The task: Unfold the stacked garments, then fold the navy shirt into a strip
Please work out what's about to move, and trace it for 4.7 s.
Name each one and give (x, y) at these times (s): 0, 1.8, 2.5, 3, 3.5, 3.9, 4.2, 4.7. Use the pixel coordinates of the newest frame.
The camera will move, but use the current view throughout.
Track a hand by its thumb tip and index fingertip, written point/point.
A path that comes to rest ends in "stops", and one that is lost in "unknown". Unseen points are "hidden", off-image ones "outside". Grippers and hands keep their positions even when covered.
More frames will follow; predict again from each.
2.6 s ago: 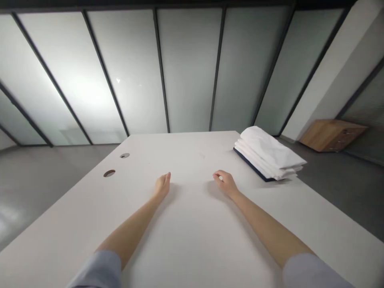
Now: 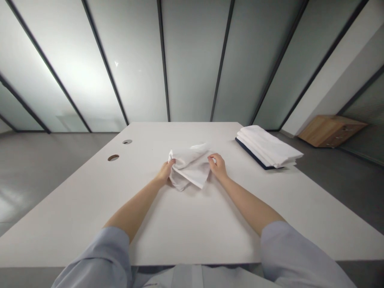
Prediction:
white shirt: (190, 166) (181, 171) (179, 172) (183, 178) (189, 161) (189, 163) (187, 165) (189, 166)
left hand: (175, 159)/(179, 163) (152, 154)/(142, 149) (180, 173)/(184, 158) (172, 165)/(177, 162) unknown
right hand: (210, 158)/(207, 160) (205, 163)/(204, 160) (190, 174)/(187, 175) (196, 167)/(193, 167) (222, 162)/(226, 161) (211, 163)/(213, 163) (204, 167)/(206, 169) (208, 160)/(208, 165)

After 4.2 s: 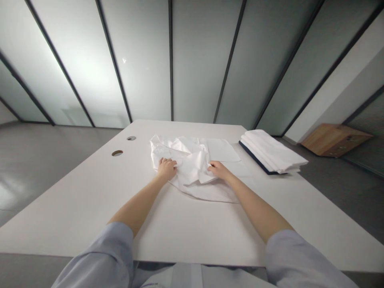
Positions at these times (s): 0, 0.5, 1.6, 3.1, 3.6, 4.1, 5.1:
white shirt: (192, 165) (193, 166) (193, 168) (118, 164) (108, 159) stops
white shirt: (275, 150) (275, 150) (275, 150) (275, 150) (275, 150) (275, 150) (207, 159)
left hand: (174, 168)/(177, 166) (186, 171)/(185, 163) (179, 160)/(174, 160) (148, 156)/(140, 152) (144, 151)/(146, 140) (179, 167)/(179, 163) (184, 165)/(183, 159)
right hand: (208, 168)/(210, 170) (212, 161)/(212, 166) (206, 178)/(207, 178) (223, 161)/(220, 163) (221, 161)/(218, 163) (267, 147)/(267, 145) (204, 165)/(205, 163)

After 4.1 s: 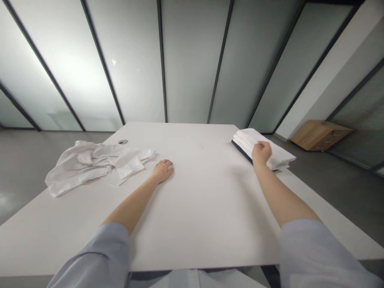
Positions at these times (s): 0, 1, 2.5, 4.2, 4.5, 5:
white shirt: (269, 149) (199, 159) (187, 173) (193, 181) (191, 179) (152, 132)
left hand: (172, 169)/(172, 165) (176, 167)/(176, 161) (177, 171)/(174, 163) (184, 184)/(187, 160) (182, 180)/(185, 171) (142, 141)/(138, 132)
right hand: (256, 145)/(256, 143) (197, 166)/(198, 164) (202, 169)/(205, 164) unknown

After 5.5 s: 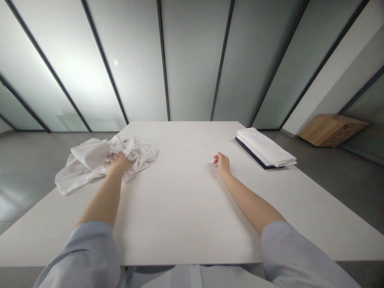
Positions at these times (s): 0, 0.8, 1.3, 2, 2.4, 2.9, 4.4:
white shirt: (266, 147) (266, 147) (263, 146) (195, 156) (192, 159) (188, 163) (196, 171)
left hand: (132, 161)/(121, 152) (177, 166)/(177, 162) (177, 167)/(178, 162) (187, 170)/(185, 158) (187, 175)/(188, 166) (160, 149)/(161, 148) (178, 164)/(181, 160)
right hand: (219, 152)/(214, 159) (242, 149)/(243, 147) (282, 150)/(284, 152) (198, 168)/(198, 163) (199, 164)/(198, 165) (214, 158)/(213, 160) (204, 161)/(201, 160)

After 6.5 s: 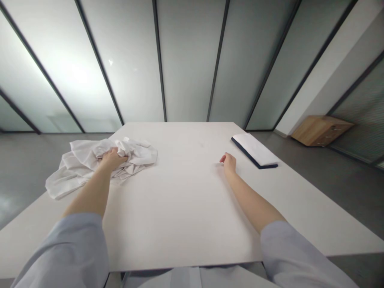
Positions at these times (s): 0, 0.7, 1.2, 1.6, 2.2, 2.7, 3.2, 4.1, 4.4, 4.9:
white shirt: (256, 148) (256, 148) (256, 148) (254, 149) (197, 160) (194, 164) (184, 170) (189, 165) (190, 167) (192, 157)
right hand: (226, 154)/(223, 160) (224, 154)/(222, 160) (245, 151)/(242, 151) (264, 159)/(269, 157) (190, 168)/(189, 164) (218, 153)/(214, 156) (196, 167)/(195, 164) (195, 166)/(193, 165) (193, 162)/(188, 167) (210, 157)/(210, 158)

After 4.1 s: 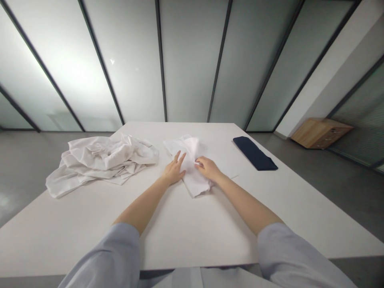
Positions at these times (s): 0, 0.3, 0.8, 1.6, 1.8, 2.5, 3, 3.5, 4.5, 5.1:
white shirt: (191, 165) (192, 167) (193, 158) (194, 175) (194, 168) (123, 154) (113, 152) stops
navy shirt: (255, 154) (255, 154) (255, 154) (255, 154) (255, 154) (255, 154) (255, 154) (255, 154) (207, 153) (196, 156)
left hand: (183, 172)/(186, 155) (181, 175)/(190, 169) (153, 151)/(160, 157) (189, 179)/(190, 169) (182, 169)/(181, 166) (125, 148)/(117, 145) (160, 147)/(159, 140) (183, 170)/(184, 166) (187, 173)/(185, 158) (187, 171)/(189, 166)
right hand: (197, 166)/(194, 165) (194, 163)/(190, 168) (211, 157)/(211, 159) (195, 160)/(192, 171) (216, 151)/(211, 160) (215, 156)/(214, 161) (215, 157)/(214, 162) (218, 155)/(218, 156) (196, 167)/(198, 166) (211, 155)/(209, 158)

